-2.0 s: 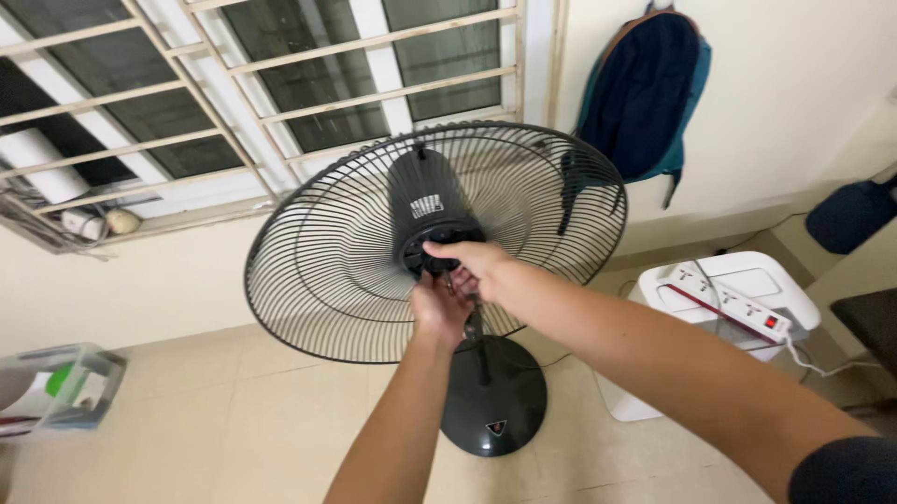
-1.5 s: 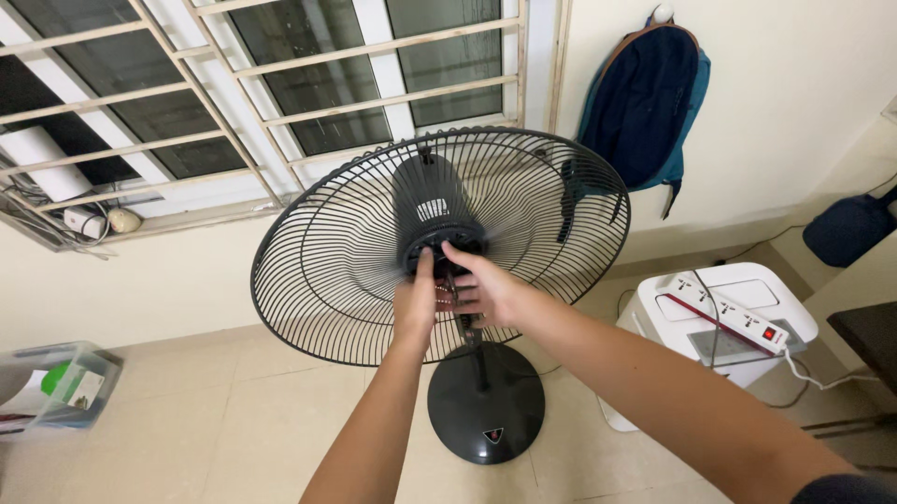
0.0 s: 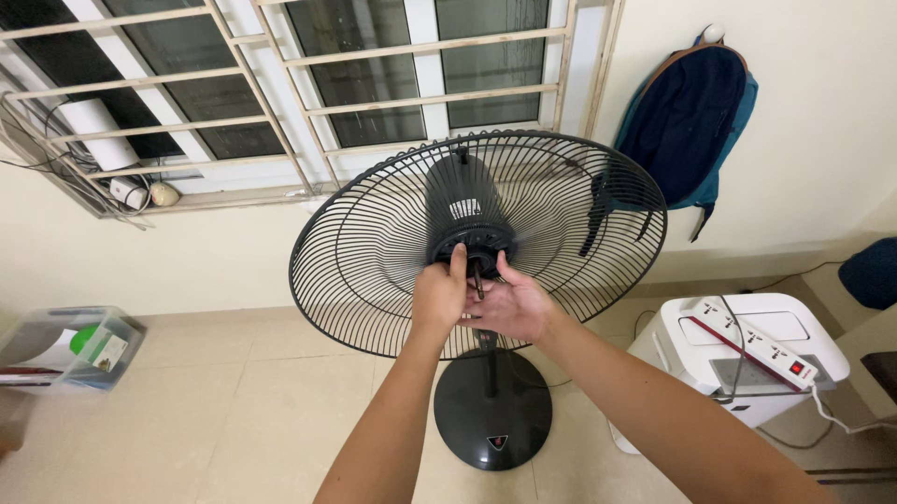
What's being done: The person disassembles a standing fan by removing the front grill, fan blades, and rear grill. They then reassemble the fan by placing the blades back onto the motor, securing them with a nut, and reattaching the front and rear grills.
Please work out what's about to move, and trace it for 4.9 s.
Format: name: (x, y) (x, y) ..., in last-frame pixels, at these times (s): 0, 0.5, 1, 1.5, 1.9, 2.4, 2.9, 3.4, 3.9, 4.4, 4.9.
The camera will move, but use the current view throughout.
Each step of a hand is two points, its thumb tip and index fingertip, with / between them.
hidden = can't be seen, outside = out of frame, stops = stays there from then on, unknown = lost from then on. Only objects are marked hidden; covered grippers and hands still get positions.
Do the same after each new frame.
left hand: (461, 245)/(463, 283) (451, 250)/(470, 286) (445, 259)/(486, 284) (455, 275)/(492, 278) (451, 259)/(474, 286) (465, 247)/(453, 283) (450, 274)/(476, 289) (441, 263)/(446, 275) (480, 250)/(457, 266) (458, 255)/(465, 272) (466, 243)/(437, 262)
right hand: (503, 249)/(469, 285) (499, 249)/(472, 280) (491, 243)/(483, 284) (461, 253)/(483, 275) (502, 249)/(482, 274) (499, 263)/(494, 282) (489, 257)/(482, 267) (513, 256)/(508, 271) (588, 169)/(611, 155) (571, 181)/(567, 143) (568, 192)/(560, 155)

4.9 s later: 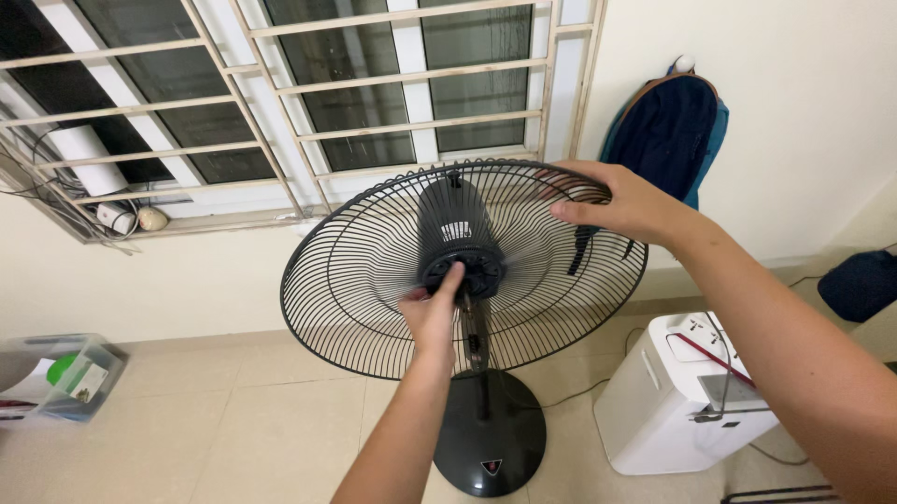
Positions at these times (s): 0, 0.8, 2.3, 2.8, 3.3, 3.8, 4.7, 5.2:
left hand: (456, 262)/(429, 281) (444, 275)/(462, 284) (475, 273)/(442, 278) (444, 289)/(476, 281) (497, 294)/(462, 263) (488, 280)/(449, 275) (433, 269)/(429, 296) (479, 293)/(474, 262)

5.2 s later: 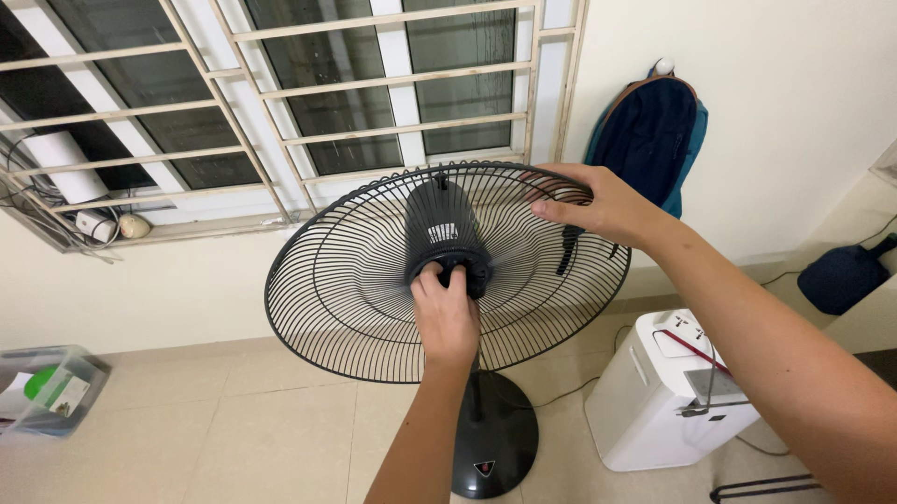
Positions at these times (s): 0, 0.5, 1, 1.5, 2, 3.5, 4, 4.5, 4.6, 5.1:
black plastic ring nut: (448, 276) (448, 284) (452, 284) (457, 284) (454, 283) (472, 305) (373, 273) (324, 265) (323, 263) (356, 253)
left hand: (464, 294)/(459, 263) (462, 269)/(428, 278) (431, 280)/(453, 289) (486, 284)/(439, 272) (474, 279)/(437, 278) (436, 292)/(460, 303) (322, 275)/(357, 259) (266, 270)/(316, 241) (267, 269)/(317, 240) (297, 258)/(333, 232)
right hand: (534, 212)/(529, 183) (536, 211)/(528, 185) (534, 211)/(527, 181) (537, 212)/(530, 182) (538, 212)/(532, 179) (537, 211)/(530, 182) (538, 211)/(531, 185) (547, 199)/(543, 162) (556, 197)/(555, 159) (508, 293)/(523, 215)

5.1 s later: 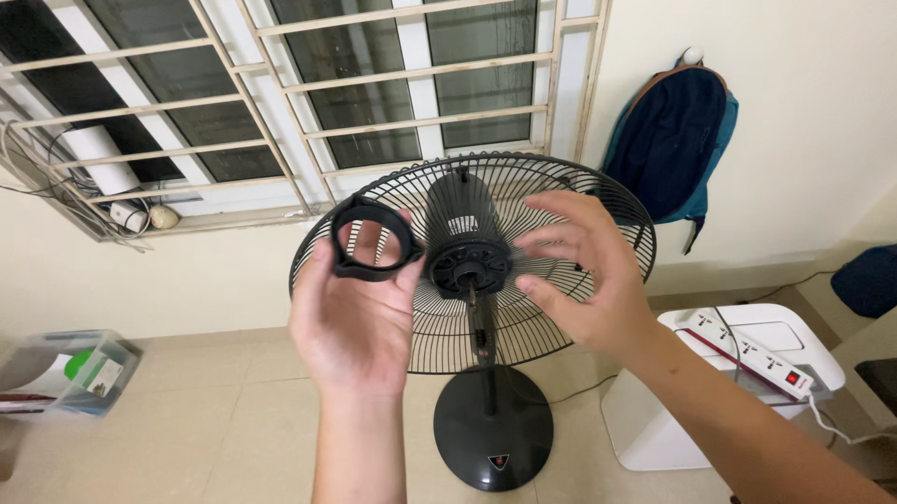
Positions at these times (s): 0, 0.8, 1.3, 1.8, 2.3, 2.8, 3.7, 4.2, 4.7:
black plastic ring nut: (374, 241) (473, 232) (513, 226) (645, 214) (741, 229) (859, 263) outside outside outside
left hand: (317, 244)/(352, 220) (441, 231)/(422, 195) (409, 212)/(432, 194) (255, 226)/(344, 171) (298, 210)/(391, 159) (375, 182)/(484, 136) (805, 152)/(880, 137) outside outside
right hand: (524, 282)/(540, 204) (482, 298)/(488, 174) (511, 274)/(519, 166) (711, 218)/(663, 156) (824, 238)/(760, 189) outside/(890, 232) outside outside outside

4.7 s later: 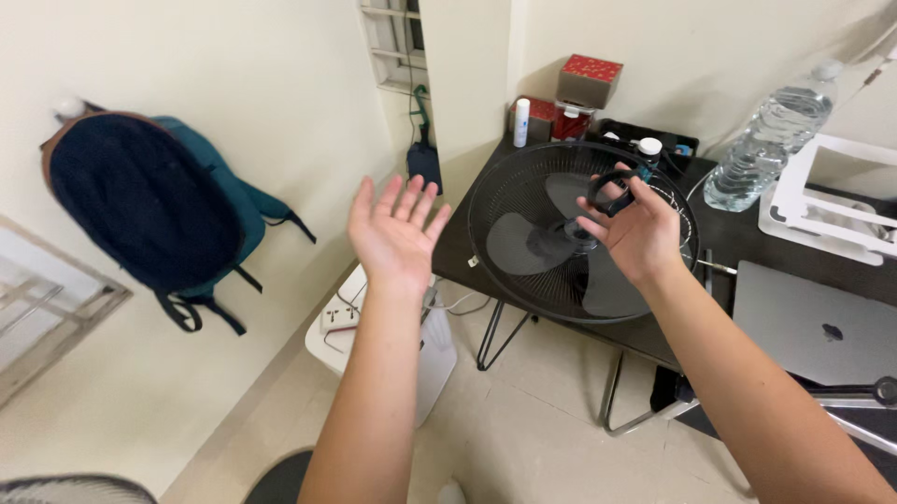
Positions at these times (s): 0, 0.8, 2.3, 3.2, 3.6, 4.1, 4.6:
black plastic ring nut: (612, 193) (595, 214) (597, 240) (581, 268) (574, 261) (574, 261) hidden
left hand: (365, 181)/(400, 176) (429, 154)/(455, 165) (460, 166)/(475, 178) (454, 174)/(468, 186) (435, 182)/(449, 192) (328, 210)/(346, 216) (214, 354)/(241, 343)
right hand: (638, 181)/(619, 168) (600, 215)/(617, 209) (601, 272)/(599, 242) (578, 296)/(571, 279) (574, 257)/(579, 250) (564, 193)/(563, 197) (468, 195)/(465, 194)

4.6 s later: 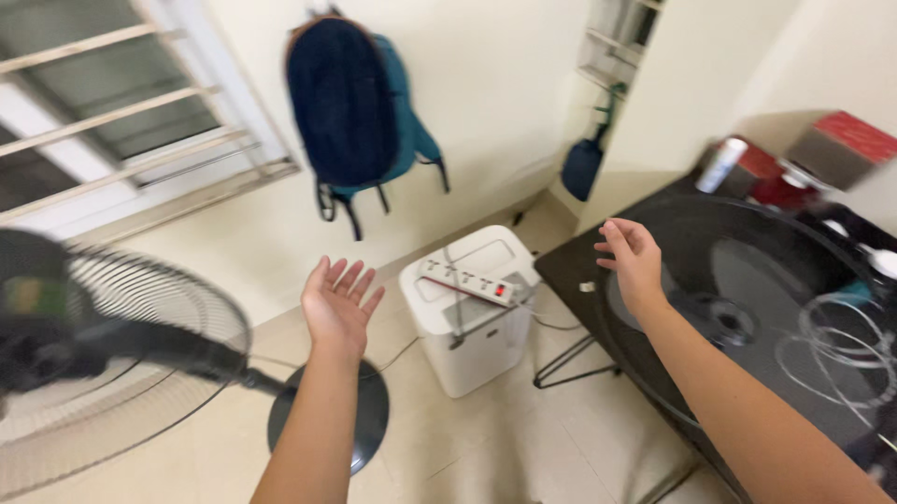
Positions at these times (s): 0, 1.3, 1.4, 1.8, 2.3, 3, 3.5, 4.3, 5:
black wire rear fan grill: (56, 357) (56, 357) (56, 357) (56, 357) (56, 357) (56, 357) (64, 342) (63, 339) (105, 326)
left hand: (322, 261)/(345, 261) (19, 402)/(82, 377) (21, 391)/(80, 367) (8, 380)/(70, 358) (41, 357)/(93, 347) (12, 361)/outside outside outside outside
right hand: (611, 227)/(608, 224) (190, 334)/(193, 312) (178, 332)/(180, 305) (149, 320)/(151, 285) (142, 303)/(139, 283) (174, 251)/(177, 203) (188, 230)/(200, 220) (211, 217)/(212, 209) (249, 229)/(241, 236)

